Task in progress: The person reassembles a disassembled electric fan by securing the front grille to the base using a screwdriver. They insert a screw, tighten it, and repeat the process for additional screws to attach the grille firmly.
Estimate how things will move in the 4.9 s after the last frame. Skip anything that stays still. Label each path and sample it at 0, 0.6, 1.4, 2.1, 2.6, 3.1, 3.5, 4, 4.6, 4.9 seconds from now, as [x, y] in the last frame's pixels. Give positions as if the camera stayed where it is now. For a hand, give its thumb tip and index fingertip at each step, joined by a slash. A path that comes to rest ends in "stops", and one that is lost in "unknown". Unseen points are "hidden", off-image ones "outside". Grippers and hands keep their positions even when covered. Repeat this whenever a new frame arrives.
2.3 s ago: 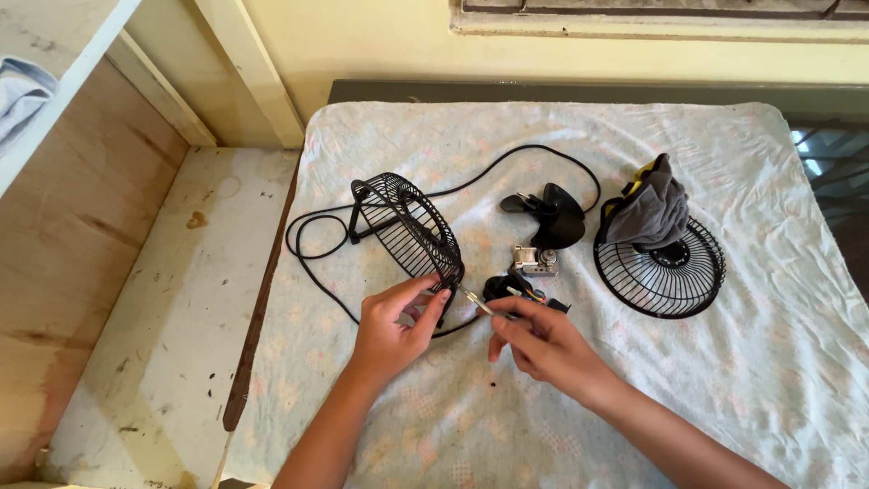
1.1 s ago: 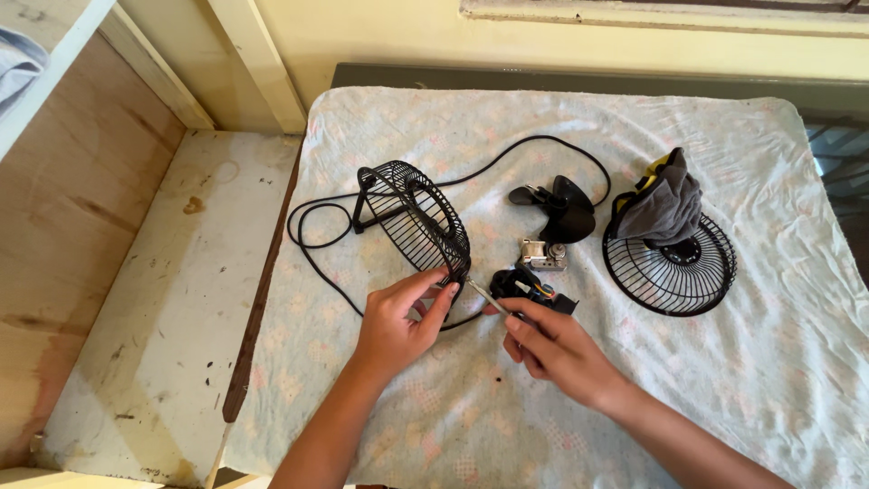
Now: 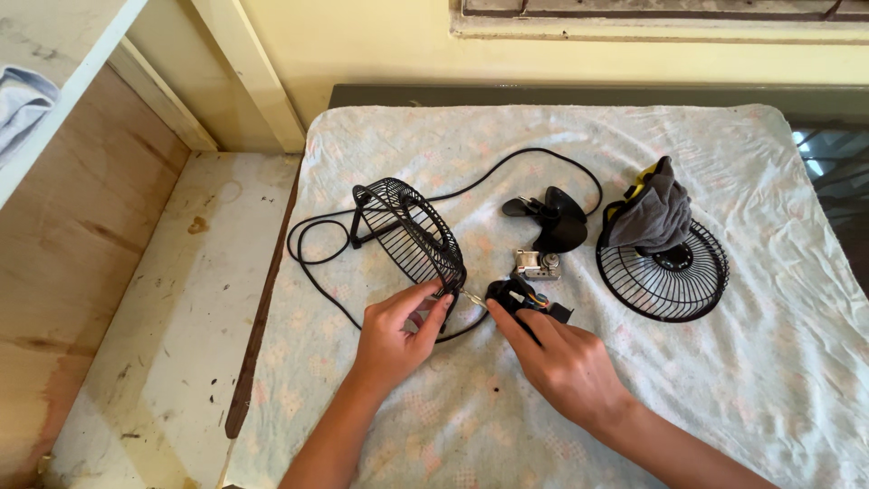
black-handled screwdriver: [513, 316] [513, 336] [513, 318] [508, 327] [512, 319] [509, 331] [505, 328] [506, 321] [506, 326] [516, 333]
right hand: [535, 341]/[497, 300] [515, 314]/[483, 323] [536, 340]/[497, 303] [501, 325]/[478, 331] [529, 340]/[496, 303] [513, 317]/[487, 326] [498, 326]/[480, 321] [527, 344]/[487, 298] [505, 330]/[486, 303] [519, 310]/[479, 320]

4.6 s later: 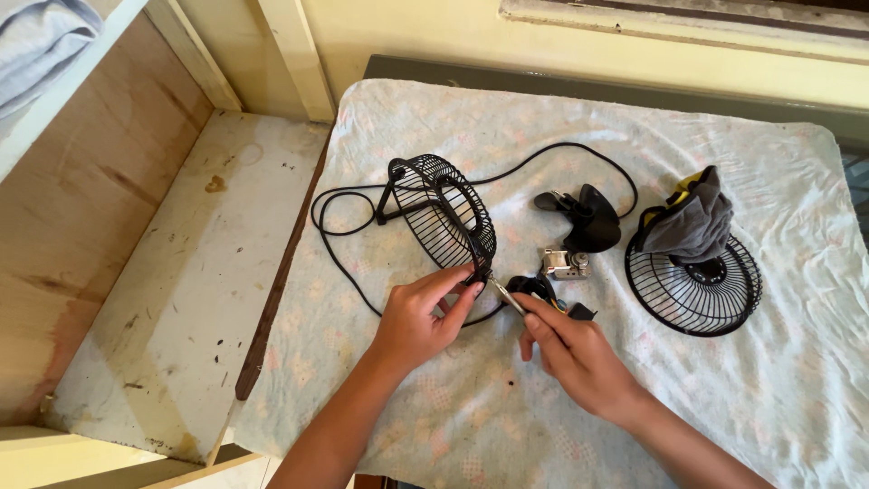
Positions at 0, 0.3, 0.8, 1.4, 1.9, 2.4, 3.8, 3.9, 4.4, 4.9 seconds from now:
right hand: [529, 323]/[511, 293] [546, 304]/[502, 310] [515, 342]/[519, 285] [526, 327]/[517, 294] [533, 316]/[502, 302] [508, 337]/[514, 283] [523, 312]/[502, 290] [507, 319]/[518, 273] [552, 335]/[518, 285] [535, 303]/[503, 291]

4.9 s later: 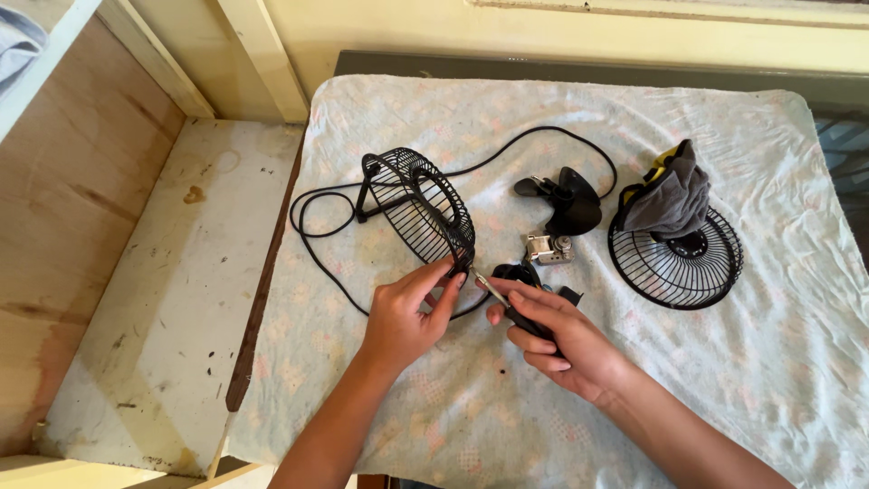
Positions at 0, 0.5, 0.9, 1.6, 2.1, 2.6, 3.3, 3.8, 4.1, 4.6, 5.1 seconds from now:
right hand: [518, 294]/[486, 284] [498, 316]/[493, 277] [516, 319]/[497, 279] [514, 299]/[484, 286] [497, 329]/[499, 286] [503, 324]/[497, 287] [513, 298]/[484, 292] [532, 331]/[502, 289] [528, 326]/[501, 287] [515, 308]/[482, 307] [506, 331]/[506, 295]

